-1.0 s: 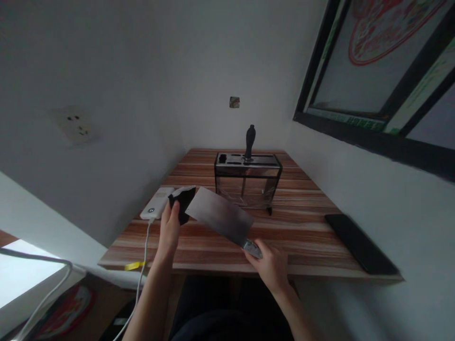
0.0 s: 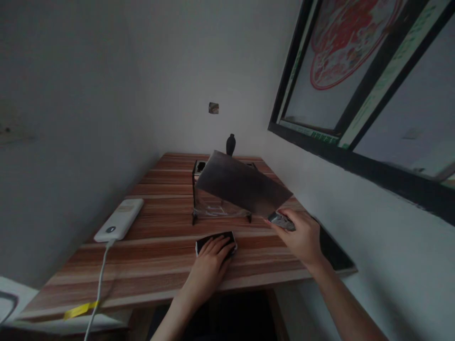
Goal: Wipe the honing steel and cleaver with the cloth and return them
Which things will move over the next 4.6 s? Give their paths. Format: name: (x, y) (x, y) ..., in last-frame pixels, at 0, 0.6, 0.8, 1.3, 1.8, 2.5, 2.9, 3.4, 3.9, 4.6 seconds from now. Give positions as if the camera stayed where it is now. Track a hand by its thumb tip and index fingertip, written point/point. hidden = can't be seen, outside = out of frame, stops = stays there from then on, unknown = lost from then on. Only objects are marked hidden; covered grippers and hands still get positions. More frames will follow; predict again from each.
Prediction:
steel cleaver with silver handle: (246, 189) (291, 147) (284, 142) (279, 132) (271, 135) (247, 144) (242, 163) (237, 181) (236, 185) (236, 185)
black and grey cloth: (216, 244) (227, 244) (227, 245) (227, 249) stops
left hand: (228, 259)/(237, 245) (238, 265)/(249, 249) (234, 256)/(244, 240) (181, 194)/(183, 188) (191, 199)/(192, 195) stops
right hand: (268, 219)/(276, 216) (316, 168)/(327, 161) (316, 155)/(327, 147) (312, 133)/(322, 124) (301, 127)/(313, 118) (264, 117)/(266, 119) (253, 135)/(256, 139) (247, 151)/(250, 154) (245, 157)/(247, 159) (245, 156)/(247, 159)

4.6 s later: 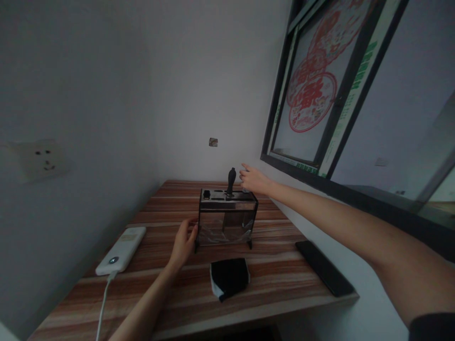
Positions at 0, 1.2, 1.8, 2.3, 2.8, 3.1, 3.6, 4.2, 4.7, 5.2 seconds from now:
steel cleaver with silver handle: (237, 210) (239, 210) (239, 210) (239, 211) (241, 210) (254, 207) (273, 208) (277, 209) stops
knife rack with black-handled honing steel: (227, 218) (227, 218) (227, 218) (228, 218) (230, 216) (244, 214) (266, 214) (270, 215) stops
left hand: (197, 226)/(198, 221) (190, 222)/(191, 218) (202, 214)/(201, 197) (205, 219)/(205, 200) (207, 218)/(206, 198) (222, 214)/(220, 196) (245, 216)/(242, 198) (251, 217)/(246, 199) (252, 217)/(246, 199) (247, 218)/(240, 197)
right hand: (244, 184)/(245, 187) (270, 192)/(264, 192) (255, 218)/(250, 198) (253, 218)/(247, 201) (255, 216)/(250, 199) (268, 213)/(262, 199) (289, 214)/(282, 202) (294, 216)/(287, 205) (294, 216)/(287, 206) (296, 217)/(291, 203)

